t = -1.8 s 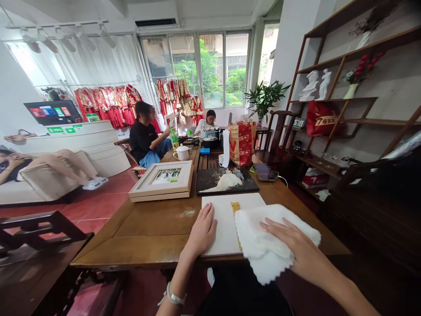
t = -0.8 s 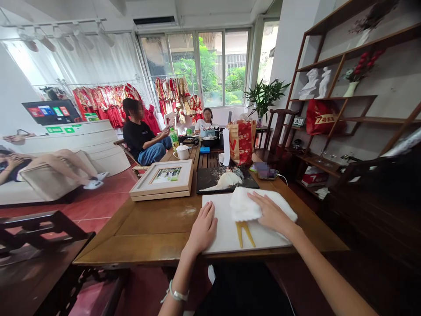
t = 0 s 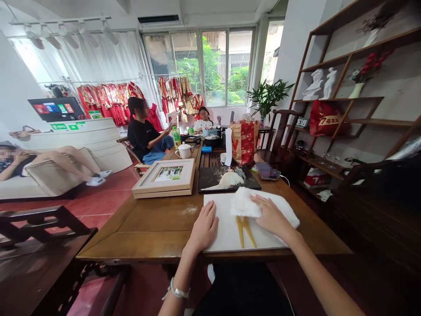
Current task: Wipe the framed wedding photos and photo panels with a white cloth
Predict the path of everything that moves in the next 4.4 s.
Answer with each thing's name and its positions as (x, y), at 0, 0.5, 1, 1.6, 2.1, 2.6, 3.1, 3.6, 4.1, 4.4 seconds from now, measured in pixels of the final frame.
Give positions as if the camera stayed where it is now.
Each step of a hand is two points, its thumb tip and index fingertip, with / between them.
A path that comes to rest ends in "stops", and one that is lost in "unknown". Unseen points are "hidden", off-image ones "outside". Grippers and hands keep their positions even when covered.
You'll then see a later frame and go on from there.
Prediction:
white cloth: (262, 208) (272, 245) (239, 207) (232, 201) (243, 251) (250, 233) (259, 208) (262, 221) (254, 243) (255, 208)
right hand: (260, 218)/(247, 200) (285, 267)/(248, 236) (239, 222)/(220, 207) (231, 212)/(213, 202) (244, 278)/(219, 243) (242, 256)/(223, 231) (258, 220)/(242, 203) (268, 239)/(240, 218) (266, 266)/(232, 248) (255, 222)/(237, 206)

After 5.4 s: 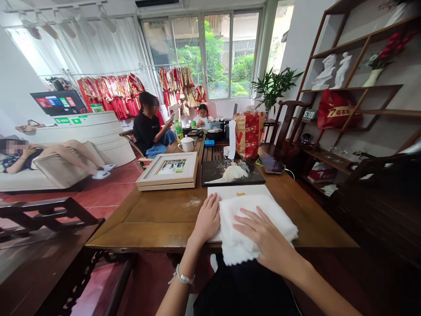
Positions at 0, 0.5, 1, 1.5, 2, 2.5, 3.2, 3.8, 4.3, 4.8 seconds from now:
white cloth: (254, 227) (259, 198) (267, 212) (276, 226) (265, 189) (287, 237) (269, 240) (253, 209) (249, 217) (264, 213)
right hand: (261, 248)/(232, 231) (255, 210)/(240, 196) (268, 222)/(256, 200) (280, 239)/(260, 215) (264, 195)/(252, 181) (290, 252)/(265, 225) (284, 262)/(248, 233) (246, 224)/(227, 209) (238, 234)/(224, 213) (266, 227)/(243, 205)

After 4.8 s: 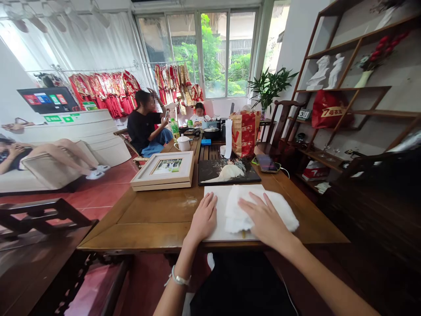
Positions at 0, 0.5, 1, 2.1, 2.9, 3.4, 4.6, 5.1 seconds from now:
white cloth: (259, 212) (240, 199) (260, 193) (275, 221) (263, 233) (250, 192) (261, 239) (253, 194)
right hand: (261, 226)/(238, 205) (249, 213)/(223, 205) (261, 204)/(245, 187) (282, 240)/(253, 213) (272, 251)/(242, 225) (248, 203)/(238, 187) (281, 262)/(243, 229) (258, 207)/(239, 188)

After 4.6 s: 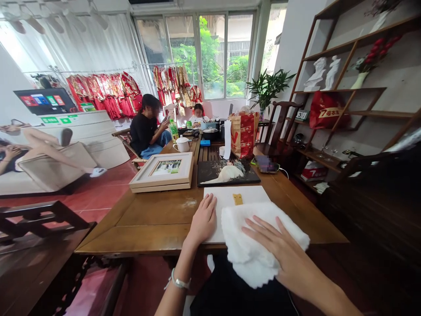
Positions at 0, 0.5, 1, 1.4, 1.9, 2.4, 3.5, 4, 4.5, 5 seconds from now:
white cloth: (261, 240) (253, 194) (261, 210) (249, 221) (241, 194) (253, 236) (255, 195) (248, 240) (245, 193) (262, 238)
right hand: (281, 263)/(243, 231) (257, 208)/(238, 189) (269, 226)/(244, 203) (249, 242)/(225, 217) (237, 207)/(223, 194) (254, 259)/(224, 233) (258, 206)/(244, 190) (269, 258)/(233, 229) (249, 200)/(237, 186) (271, 251)/(250, 227)

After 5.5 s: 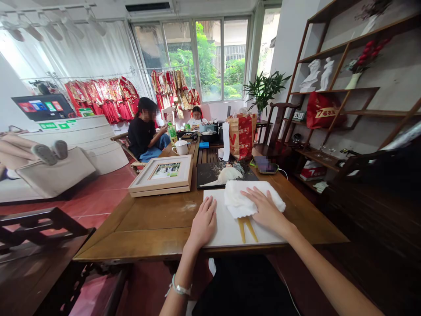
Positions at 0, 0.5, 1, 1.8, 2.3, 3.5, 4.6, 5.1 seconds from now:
white cloth: (253, 198) (267, 214) (234, 195) (227, 194) (244, 246) (248, 192) (266, 214) (262, 197)
right hand: (256, 212)/(241, 193) (276, 231)/(255, 206) (235, 210)/(220, 194) (228, 202)/(216, 191) (266, 275)/(222, 240) (251, 205)/(236, 188) (282, 236)/(250, 209) (265, 210)/(248, 194)

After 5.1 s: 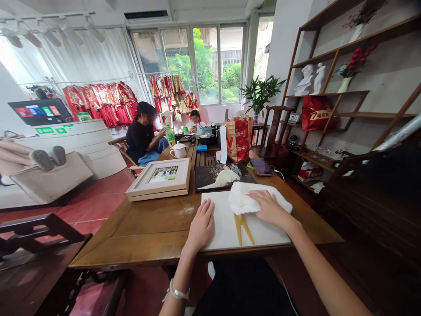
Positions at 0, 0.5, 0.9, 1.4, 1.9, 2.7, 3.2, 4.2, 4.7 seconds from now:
white cloth: (258, 198) (270, 242) (248, 199) (261, 224) (240, 204) (247, 212) (247, 206) (237, 204) (251, 215)
right hand: (261, 212)/(245, 196) (288, 269)/(249, 234) (246, 212)/(236, 195) (268, 234)/(260, 218) (244, 225)/(226, 201) (257, 232)/(230, 207) (260, 222)/(233, 202) (244, 223)/(218, 206) (266, 235)/(234, 217)

